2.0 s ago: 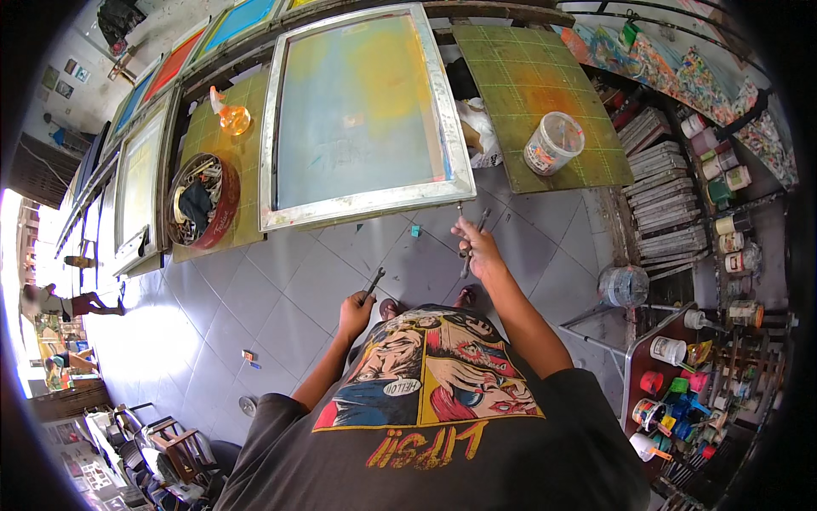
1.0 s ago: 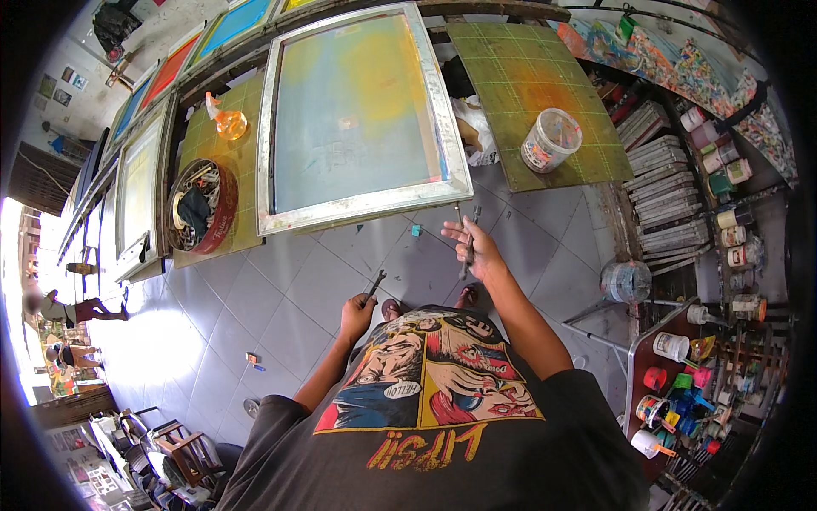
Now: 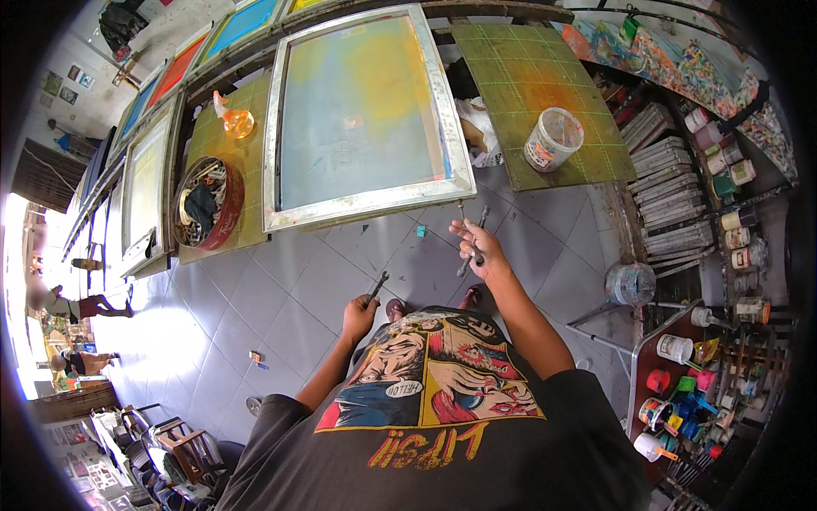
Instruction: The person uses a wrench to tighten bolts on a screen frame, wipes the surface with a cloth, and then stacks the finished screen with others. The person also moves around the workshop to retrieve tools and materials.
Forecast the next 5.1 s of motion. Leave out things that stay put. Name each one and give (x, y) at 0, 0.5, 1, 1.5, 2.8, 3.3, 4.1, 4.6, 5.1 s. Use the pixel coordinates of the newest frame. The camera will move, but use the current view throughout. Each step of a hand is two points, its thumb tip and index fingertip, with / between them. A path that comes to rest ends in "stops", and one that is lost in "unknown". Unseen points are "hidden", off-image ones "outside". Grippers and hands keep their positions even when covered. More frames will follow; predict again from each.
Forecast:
open-end wrench: (375, 289) (376, 270) (381, 168) (395, 176) stops
Y-shaped socket wrench: (472, 248) (472, 240) (474, 239) (476, 240) (500, 254) (503, 252) (509, 251) (510, 253) (491, 250)
left hand: (376, 299)/(374, 307) (375, 283)/(377, 289) (366, 185)/(365, 180) (381, 183)/(379, 179) (470, 220)/(464, 227) (457, 215)/(457, 221) (456, 216)/(457, 221) stops
right hand: (465, 220)/(457, 226) (464, 216)/(456, 224) (460, 219)/(462, 226) (460, 221)/(461, 226) (487, 241)/(493, 242) (496, 236)/(499, 241) (503, 237)/(506, 242) (506, 239)/(505, 243) (491, 245)/(491, 240)

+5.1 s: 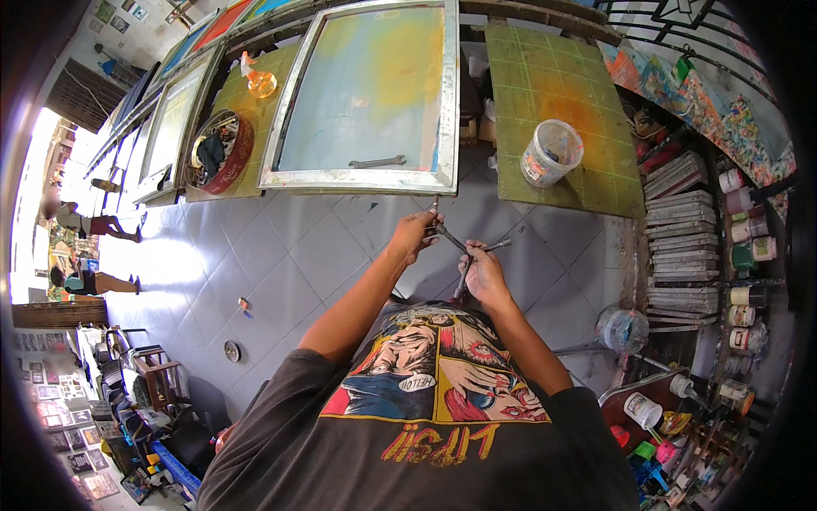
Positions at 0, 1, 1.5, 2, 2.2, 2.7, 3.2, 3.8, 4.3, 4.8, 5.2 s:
Y-shaped socket wrench: (468, 253) (445, 258) (449, 262) (437, 263) (438, 264) (435, 263) (443, 265) (437, 284) (432, 271) (434, 263) (432, 255)
left hand: (433, 211)/(440, 217) (441, 217)/(451, 221) (447, 215)/(454, 218) (450, 211)/(449, 219) (450, 211)/(447, 220) (453, 211)/(446, 220) (443, 209)/(446, 216) stops
right hand: (469, 248)/(470, 243) (439, 262)/(449, 251) (445, 268)/(445, 262) (403, 292)/(411, 264) (413, 289)/(428, 267) (411, 289)/(408, 273) (443, 266)/(440, 265) (437, 282)/(436, 294) (429, 262)/(427, 275) (429, 259)/(431, 268) (420, 267)/(429, 262)

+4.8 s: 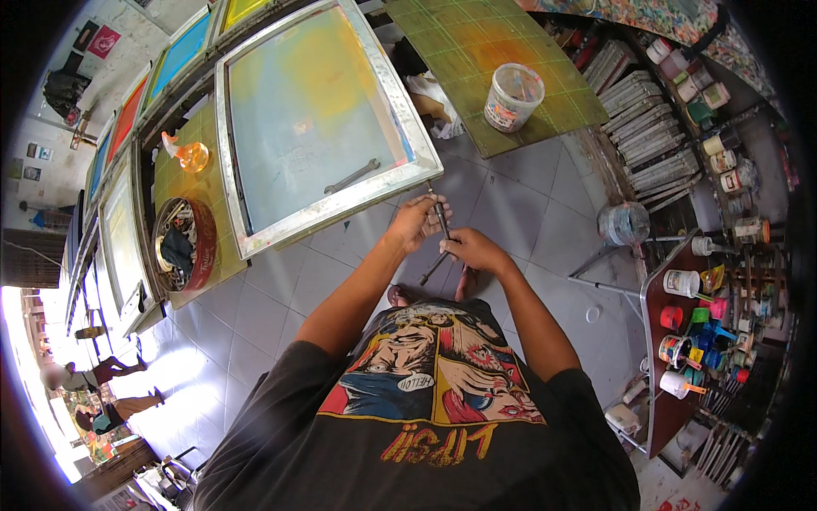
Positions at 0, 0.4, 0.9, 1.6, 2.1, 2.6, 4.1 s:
right hand: (442, 245)/(447, 253) (442, 256)/(445, 249) (471, 238)/(461, 236) (438, 291)/(431, 267) (441, 295)/(428, 267) (446, 291)/(435, 262) (464, 264)/(465, 239)

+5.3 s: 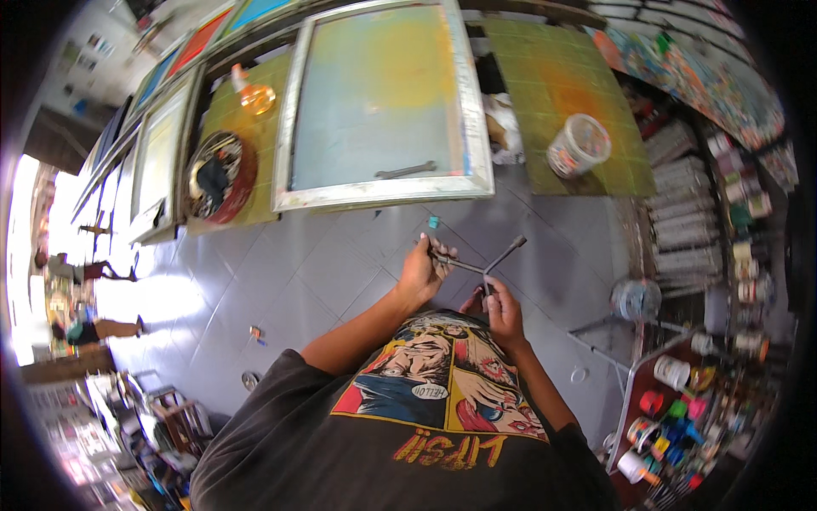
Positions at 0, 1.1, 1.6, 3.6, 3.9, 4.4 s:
Y-shaped socket wrench: (485, 271) (391, 199) (281, 182) (221, 172) stops
dark cloth: (212, 178) (212, 178) (202, 170) (364, 138) (345, 159) (373, 150)
left hand: (422, 234)/(437, 243) (201, 193)/(181, 183) (192, 169)/(191, 169) (308, 205)/(295, 182) stops
right hand: (491, 300)/(488, 278) (406, 227)/(401, 212) (301, 192)/(305, 190) (353, 151)/(353, 149) (346, 155)/(350, 156) (394, 142)/(396, 141)

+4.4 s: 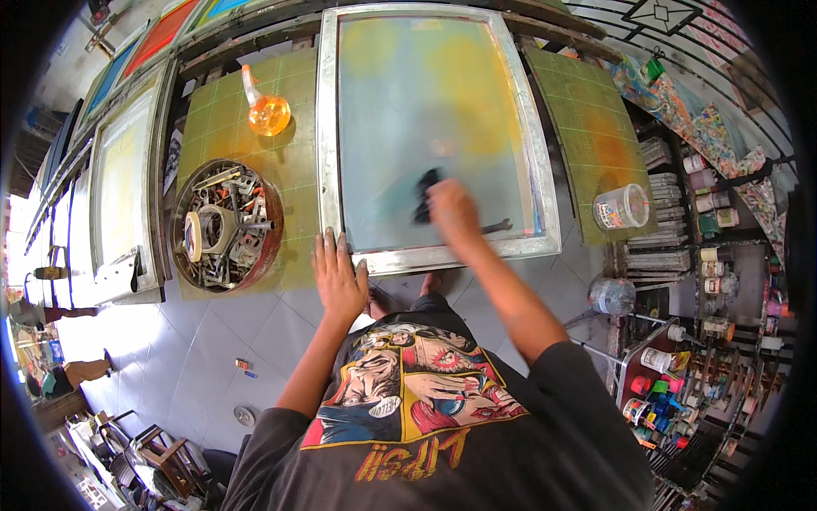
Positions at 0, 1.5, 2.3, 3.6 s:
open-end wrench: (493, 227) hidden (314, 266) hidden
dark cloth: (428, 194) (498, 186) (475, 214) (224, 184)
left hand: (362, 263)/(342, 234) (469, 227)/(469, 224) (325, 261)/(319, 253) (353, 243)/(318, 218)
right hand: (456, 189)/(456, 186) (502, 187)/(493, 181) (477, 217)/(471, 200) (546, 210)/(555, 211)

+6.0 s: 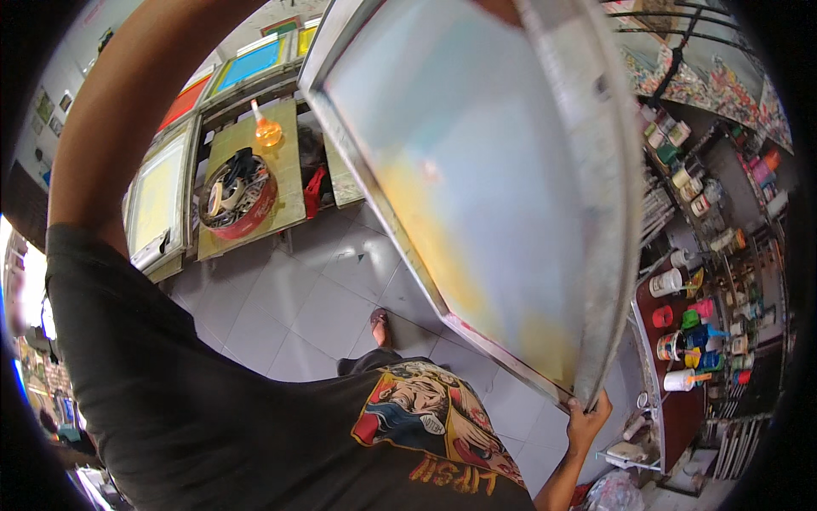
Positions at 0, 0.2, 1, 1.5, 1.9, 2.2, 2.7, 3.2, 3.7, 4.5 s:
aluminium screen printing frame: (479, 192) (496, 160) (378, 134) (381, 119) (383, 119) (383, 122) stops
left hand: (529, 3)/outside outside (310, 200)/(303, 208) (322, 174)/(313, 185) (326, 173)/(316, 184) (325, 177)/(314, 187) (307, 198)/(295, 191) (243, 214)/(238, 209) (219, 226)/(212, 222) (224, 213)/(219, 212)
right hand: (567, 404)/(584, 384) (576, 355)/(586, 339) (479, 160)/(482, 180) (469, 139)/(477, 154) (468, 137)/(476, 150) (469, 140)/(476, 151) (492, 172)/(490, 181) (491, 188)/(491, 192) (503, 188)/(499, 196) (388, 183)/(389, 182)

